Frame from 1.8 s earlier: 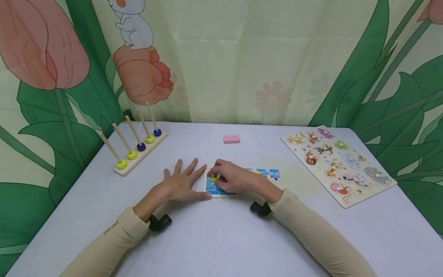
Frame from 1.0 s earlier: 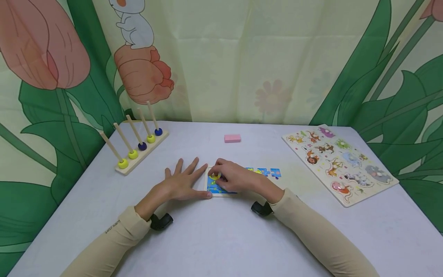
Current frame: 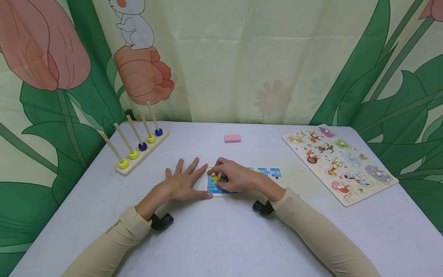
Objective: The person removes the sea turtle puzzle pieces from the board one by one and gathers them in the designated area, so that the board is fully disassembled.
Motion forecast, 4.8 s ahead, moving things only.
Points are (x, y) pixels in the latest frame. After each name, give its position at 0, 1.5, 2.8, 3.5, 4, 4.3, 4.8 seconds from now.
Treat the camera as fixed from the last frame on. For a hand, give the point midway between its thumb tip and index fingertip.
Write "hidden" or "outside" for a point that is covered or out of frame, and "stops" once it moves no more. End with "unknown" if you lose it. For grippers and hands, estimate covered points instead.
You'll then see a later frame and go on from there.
yellow and blue puzzle piece: (215, 178) (226, 176) (251, 182) (251, 183) (251, 181) (251, 181) hidden
right hand: (214, 181) (227, 179) (252, 185) (252, 184) (247, 181) (238, 180) (228, 179)

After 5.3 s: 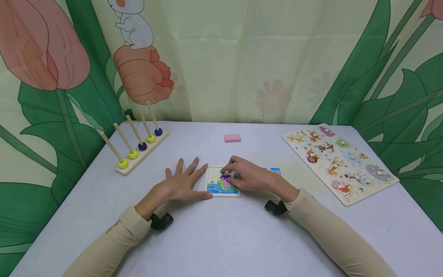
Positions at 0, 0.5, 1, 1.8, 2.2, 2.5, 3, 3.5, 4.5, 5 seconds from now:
purple, yellow and green puzzle piece: (223, 179) (223, 180) (223, 180) (224, 179) (224, 178) (224, 178) (224, 178) (224, 178) (244, 179) (257, 181)
right hand: (226, 178) (226, 179) (226, 179) (225, 180) (224, 180) (224, 180) (224, 180) (224, 180) (247, 180) (260, 182)

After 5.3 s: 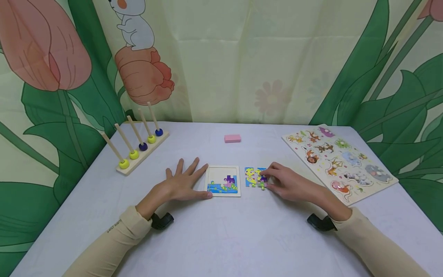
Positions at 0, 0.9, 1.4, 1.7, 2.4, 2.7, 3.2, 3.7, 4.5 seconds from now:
right hand: (265, 183) (267, 184) (265, 183) (255, 183) (234, 183) stops

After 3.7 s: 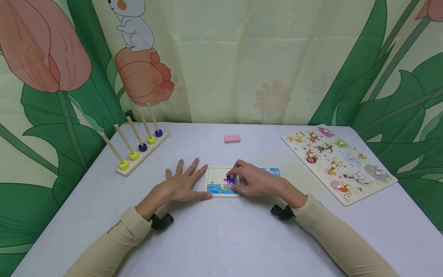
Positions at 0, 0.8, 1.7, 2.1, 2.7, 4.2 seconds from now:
purple and blue puzzle piece: (231, 180) (231, 179) (230, 180) (230, 179) (232, 180) (276, 181)
right hand: (231, 184) (233, 182) (232, 182) (232, 182) (236, 182) (279, 183)

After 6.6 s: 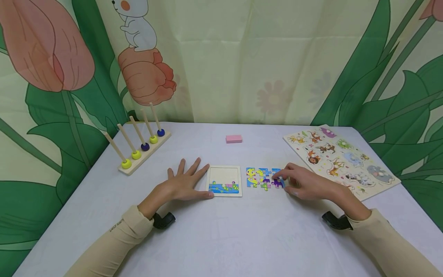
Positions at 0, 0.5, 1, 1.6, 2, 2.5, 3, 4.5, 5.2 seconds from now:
right hand: (282, 185) (277, 183) (254, 180) (226, 184) (219, 186) (218, 187) (218, 187) (216, 188) (220, 188)

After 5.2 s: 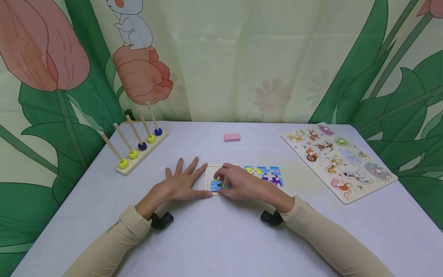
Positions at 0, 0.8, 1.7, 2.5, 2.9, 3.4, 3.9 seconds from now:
blue corner puzzle piece: (217, 185) (242, 186) (252, 192) stops
right hand: (218, 187) (245, 187) (255, 194) (255, 195) (254, 195) (254, 196) (242, 191)

